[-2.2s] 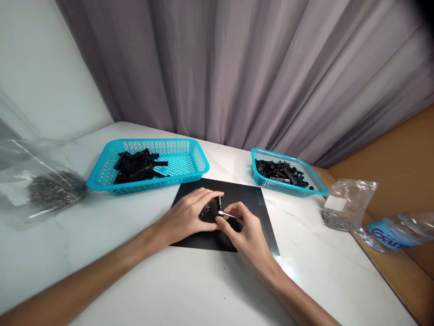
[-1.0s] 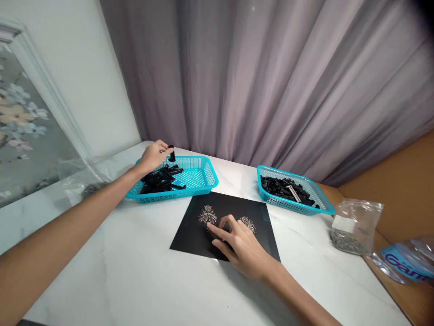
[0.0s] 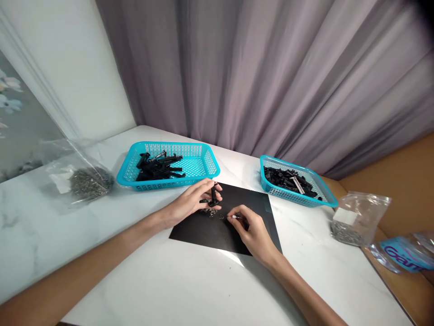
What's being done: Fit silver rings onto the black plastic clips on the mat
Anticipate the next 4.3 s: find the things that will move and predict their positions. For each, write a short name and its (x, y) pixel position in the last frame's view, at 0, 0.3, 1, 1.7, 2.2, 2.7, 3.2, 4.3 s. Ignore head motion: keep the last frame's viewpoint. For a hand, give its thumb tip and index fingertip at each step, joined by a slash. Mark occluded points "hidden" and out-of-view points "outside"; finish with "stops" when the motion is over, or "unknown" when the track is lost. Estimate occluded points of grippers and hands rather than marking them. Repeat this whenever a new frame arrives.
black plastic clip: (214, 195) (216, 190) (221, 205) (224, 211) (228, 219) (230, 220) (232, 222) (229, 218)
thin white-tipped tool: (238, 217) (241, 217) (247, 217) hidden hidden hidden hidden (239, 233)
left hand: (217, 181)/(219, 191) (222, 196)/(219, 194) (222, 220)/(228, 195) (221, 223)/(233, 197) (221, 230)/(236, 206) (227, 233)/(239, 203) (229, 233)/(241, 207) (226, 228)/(240, 201)
right hand: (231, 215)/(229, 218) (211, 237)/(206, 218) (237, 215)/(233, 213) (230, 223)/(226, 226) (228, 235)/(230, 235) (237, 237)/(235, 239) (233, 238)/(235, 238) (242, 234)/(232, 232)

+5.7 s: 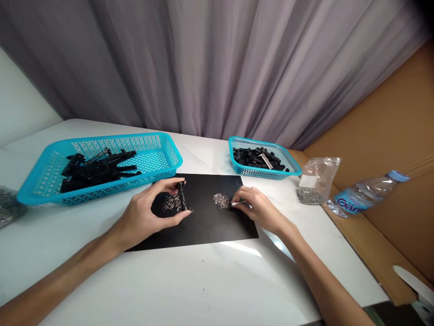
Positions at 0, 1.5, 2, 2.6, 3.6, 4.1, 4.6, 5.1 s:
black plastic clip: (182, 197) (207, 224) (207, 225) (208, 225) (206, 230) (201, 223) (202, 229) (202, 229)
thin white-tipped tool: (239, 203) (231, 207) (222, 214) (218, 221) (228, 210) (226, 207) (213, 214) (211, 214)
left hand: (188, 211)/(183, 181) (208, 245)/(208, 205) (207, 245)/(207, 207) (207, 241)/(208, 205) (203, 245)/(212, 211) (199, 240)/(206, 205) (197, 242)/(209, 207) (197, 244)/(211, 209)
right hand: (236, 204)/(234, 206) (220, 206)/(217, 210) (221, 209)/(210, 212) (224, 215)/(208, 211) (209, 214)/(215, 214) (227, 210)/(215, 209) (219, 216)/(203, 212) (217, 217)/(206, 216)

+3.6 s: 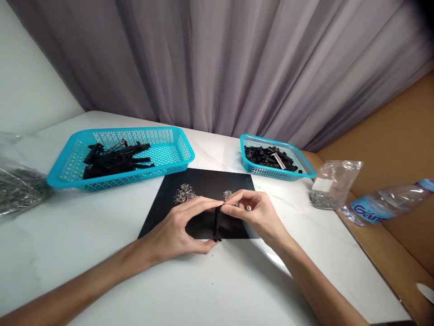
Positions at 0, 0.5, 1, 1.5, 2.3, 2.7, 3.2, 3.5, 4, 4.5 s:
black plastic clip: (217, 224) (211, 216) (213, 222) (213, 223) (279, 159) hidden hidden hidden hidden hidden
black plastic clip: hidden hidden hidden hidden hidden (132, 149) (169, 160) (189, 200) (198, 195) (198, 204)
thin white-tipped tool: (240, 206) (238, 203) (225, 209) (222, 208) hidden hidden hidden (223, 210) (232, 202) (235, 201)
left hand: (212, 238)/(224, 205) (209, 233)/(217, 199) (207, 235)/(221, 201) (207, 236)/(222, 203) (147, 150)/(144, 154) (144, 154)/(139, 155) (179, 153)/(177, 147) (200, 187)/(200, 186) (207, 194)/(207, 203) (207, 203)/(201, 217)
right hand: (221, 208)/(226, 209) (239, 206)/(227, 204) (230, 211)/(215, 206) (229, 211)/(217, 210) (284, 155)/(279, 155) (239, 189)/(231, 184) (215, 209)/(202, 214) (214, 210)/(210, 214) (221, 205)/(222, 207) (223, 203)/(224, 205)

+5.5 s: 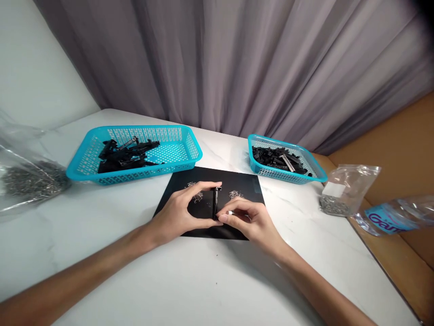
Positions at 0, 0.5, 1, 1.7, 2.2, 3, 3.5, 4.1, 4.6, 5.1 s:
black plastic clip: (215, 204) (215, 206) (218, 214) (216, 208) (217, 209) (209, 198) (210, 197) (212, 202) (219, 210) (220, 211)
thin white-tipped tool: (233, 214) (233, 216) (237, 220) (229, 224) (229, 224) (263, 196) (256, 204) (259, 201) (253, 199) (255, 197)
left hand: (218, 220)/(220, 185) (216, 221)/(220, 187) (216, 220)/(228, 197) (219, 222)/(223, 191) (218, 223)/(224, 191) (215, 215)/(214, 182) (216, 214)/(212, 182) (217, 220)/(216, 185) (223, 229)/(223, 194) (224, 230)/(224, 196)
right hand: (221, 216)/(219, 220) (222, 220)/(219, 227) (217, 231)/(222, 228) (229, 225)/(217, 228) (230, 227)/(217, 228) (256, 199)/(250, 197) (250, 205)/(250, 207) (256, 200)/(251, 205) (246, 200)/(245, 205) (248, 198)/(250, 203)

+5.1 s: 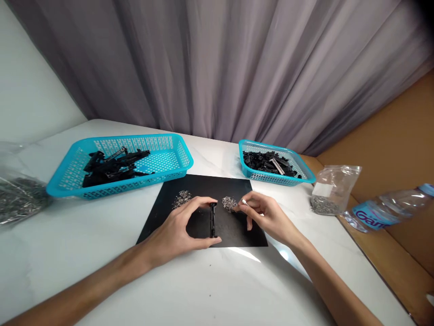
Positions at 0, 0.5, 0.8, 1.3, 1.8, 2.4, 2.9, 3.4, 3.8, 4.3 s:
black plastic clip: (213, 220) (216, 226) (217, 225) (217, 224) (217, 225) (218, 226) (214, 227) (216, 229) stops
thin white-tipped tool: (248, 204) (238, 209) (236, 208) (236, 207) (231, 211) (228, 216) (225, 222) (233, 211) (231, 209) (225, 217)
left hand: (218, 240)/(217, 204) (220, 244)/(221, 211) (223, 244)/(220, 211) (223, 244)/(220, 212) (223, 242)/(219, 211) (223, 242)/(220, 212) (219, 242)/(218, 213) (220, 246)/(219, 215) stops
right hand: (240, 205)/(243, 209) (230, 210)/(234, 213) (226, 210)/(227, 212) (228, 208)/(230, 210) (222, 211)/(220, 213) (225, 213)/(219, 214) (221, 221)/(214, 216) (220, 213)/(221, 211) (223, 213)/(221, 208) (226, 218)/(223, 220)

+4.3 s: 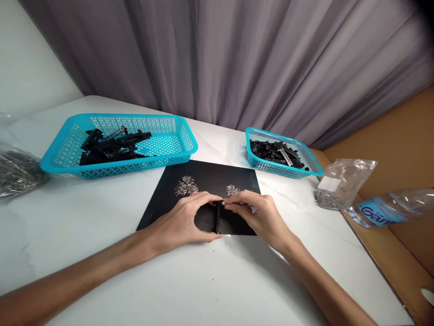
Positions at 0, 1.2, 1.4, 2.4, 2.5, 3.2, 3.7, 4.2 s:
black plastic clip: (218, 217) (278, 151) hidden hidden hidden hidden hidden hidden
black plastic clip: hidden hidden (103, 135) (184, 197) (190, 196) (208, 193) (208, 201) (208, 203)
thin white-tipped tool: (228, 204) (277, 153) (282, 148) (228, 202) (229, 202) (233, 198) (231, 200) (232, 201)
left hand: (219, 234)/(224, 204) (123, 125)/(120, 130) (114, 129)/(108, 125) (199, 179)/(203, 179) (194, 175)/(201, 183) (209, 210)/(213, 206) (208, 217)/(213, 183) (208, 219)/(210, 182)
right hand: (229, 205)/(225, 207) (279, 147)/(275, 148) (281, 152)/(276, 149) (222, 201)/(215, 205) (222, 202)/(217, 207) (222, 200)/(222, 200) (222, 202)/(220, 205) (223, 202)/(223, 208)

